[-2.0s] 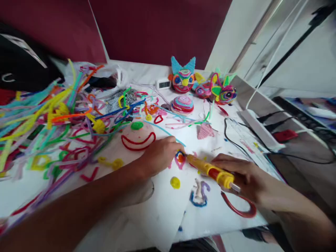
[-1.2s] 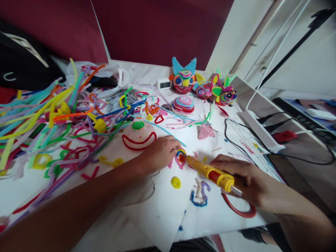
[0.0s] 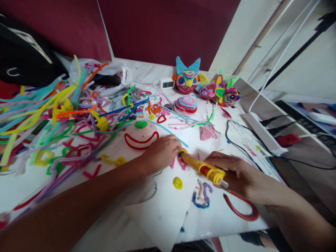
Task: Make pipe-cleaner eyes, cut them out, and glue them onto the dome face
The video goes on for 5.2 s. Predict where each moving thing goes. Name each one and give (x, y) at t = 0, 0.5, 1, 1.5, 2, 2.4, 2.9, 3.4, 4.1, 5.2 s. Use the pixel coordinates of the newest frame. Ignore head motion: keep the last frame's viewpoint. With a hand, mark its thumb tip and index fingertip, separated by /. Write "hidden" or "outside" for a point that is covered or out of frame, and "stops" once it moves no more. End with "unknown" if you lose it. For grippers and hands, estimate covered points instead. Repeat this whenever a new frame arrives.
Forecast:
yellow hot glue gun: (204, 169) (202, 169) (203, 169) (217, 172) (223, 164) (223, 164) (229, 166) stops
left hand: (176, 148)/(180, 152) (176, 148)/(180, 153) (176, 149)/(181, 153) (178, 149)/(180, 153) (178, 151)/(179, 153) (178, 153)/(177, 158) unknown
right hand: (212, 180)/(202, 178) (212, 181)/(198, 175) (211, 180)/(197, 173) (228, 185)/(212, 169) (236, 168)/(222, 159) (232, 168)/(215, 161) (202, 163)/(189, 158) (199, 164)/(187, 159) (200, 165)/(192, 165) (197, 168)/(191, 165)

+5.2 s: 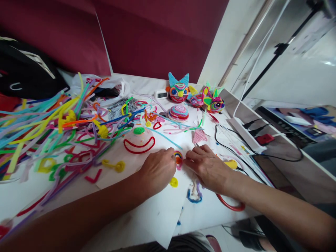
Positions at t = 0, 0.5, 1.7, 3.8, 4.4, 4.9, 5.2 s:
left hand: (172, 162)/(171, 166) (170, 156)/(166, 160) (171, 150)/(172, 152) (106, 162)/(108, 167) (135, 159)/(134, 161) (122, 156)/(125, 158) (113, 154)/(115, 157)
right hand: (191, 167)/(185, 166) (192, 160)/(185, 158) (204, 163)/(205, 164) (227, 187)/(225, 177) (227, 177)/(226, 176) (211, 165)/(209, 168) (207, 163)/(204, 155)

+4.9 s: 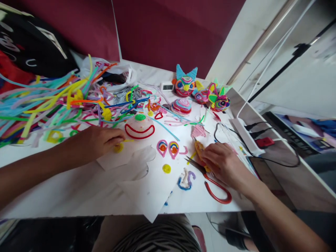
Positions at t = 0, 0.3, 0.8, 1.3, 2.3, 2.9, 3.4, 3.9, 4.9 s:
short yellow pipe-cleaner piece: (191, 159) (191, 159) (190, 159) (196, 143) (168, 137) (165, 139) (164, 141) stops
left hand: (121, 138)/(124, 141) (113, 135)/(115, 138) (130, 140)/(132, 140) (145, 141)/(147, 142) (164, 139)/(167, 140) (158, 137)/(162, 139) (156, 140)/(161, 142) (157, 141)/(162, 143) (160, 139)/(160, 147)
right hand: (204, 158)/(202, 161) (201, 156)/(199, 149) (194, 156)/(198, 160) (201, 145)/(198, 146) (171, 138)/(172, 141) (170, 141)/(170, 142) (169, 143)/(168, 143) (170, 143)/(168, 144) (168, 145)/(165, 145)

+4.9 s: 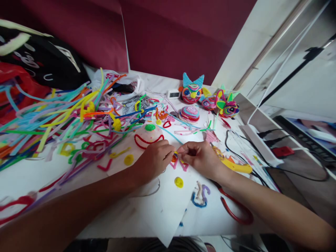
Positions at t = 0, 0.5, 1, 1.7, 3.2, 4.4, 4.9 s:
red-handled scissors: (226, 197) (226, 197) (226, 197) (226, 197) (226, 190) (241, 197) (236, 192)
short yellow pipe-cleaner piece: (175, 153) (176, 154) (176, 154) (174, 150) (181, 153) (216, 152) (220, 160)
left hand: (172, 150)/(172, 159) (171, 153)/(173, 159) (172, 153)/(173, 160) (168, 149)/(172, 151) (176, 153)/(177, 153) (210, 156)/(207, 156) (216, 166)/(215, 166)
right hand: (180, 156)/(177, 156) (180, 159)/(176, 158) (179, 159)/(176, 158) (180, 155)/(178, 153) (230, 196)/(223, 191) (231, 200)/(229, 190) (224, 192)/(225, 189)

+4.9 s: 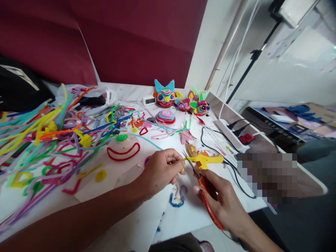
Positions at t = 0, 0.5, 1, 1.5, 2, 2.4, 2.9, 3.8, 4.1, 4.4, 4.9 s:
short yellow pipe-cleaner piece: (187, 159) (191, 160) (180, 158) (171, 163) (165, 165) (162, 167) (162, 166) (154, 162) (150, 157) (148, 158) (148, 160)
left hand: (184, 165)/(183, 166) (189, 165)/(188, 166) (179, 161)/(178, 164) (167, 164)/(169, 166) (162, 166)/(163, 171) (159, 168)/(161, 176) (160, 169)/(161, 176) (152, 165)/(152, 171) (144, 156)/(146, 158) (142, 160)/(147, 159) (142, 161)/(149, 161)
right hand: (195, 189)/(197, 186) (198, 190)/(198, 184) (206, 190)/(202, 180) (195, 179)/(187, 172) (168, 168)/(169, 172) (166, 169)/(166, 174) (164, 169)/(165, 174) (155, 168)/(157, 167) (155, 158)/(156, 160) (152, 158)/(154, 161) (153, 158)/(153, 162)

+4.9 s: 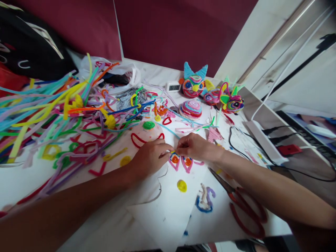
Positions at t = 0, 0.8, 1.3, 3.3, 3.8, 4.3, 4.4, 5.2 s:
yellow hot glue gun: (233, 162) (233, 162) (233, 162) (233, 162) (228, 161) (249, 169) (246, 170) (219, 163)
right hand: (178, 152)/(179, 156) (180, 153)/(180, 156) (180, 154)/(176, 155) (245, 174)/(234, 159) (240, 172)/(229, 158) (251, 181)/(244, 165) (246, 182)/(240, 166) (226, 184)/(216, 170)

